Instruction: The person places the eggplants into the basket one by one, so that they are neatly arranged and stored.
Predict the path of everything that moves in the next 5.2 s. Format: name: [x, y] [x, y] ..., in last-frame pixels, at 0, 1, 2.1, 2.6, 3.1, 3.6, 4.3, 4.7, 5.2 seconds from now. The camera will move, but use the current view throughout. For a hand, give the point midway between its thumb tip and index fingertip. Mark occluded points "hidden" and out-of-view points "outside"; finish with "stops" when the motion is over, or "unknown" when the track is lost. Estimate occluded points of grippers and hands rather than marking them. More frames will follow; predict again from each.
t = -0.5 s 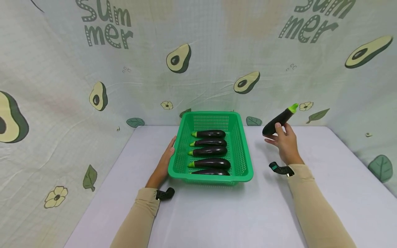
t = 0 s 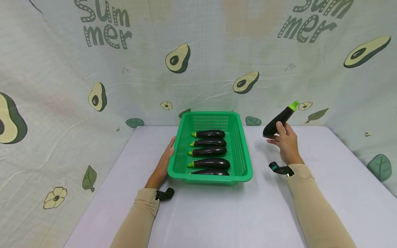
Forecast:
dark purple eggplant with green stem: [280, 120] [270, 117] [251, 116] [233, 122] [218, 128] [212, 137] [207, 148] stops
right hand: [280, 121] [271, 121] [254, 123] [238, 127] [225, 133] [220, 141] [218, 148] [219, 150] [223, 139]

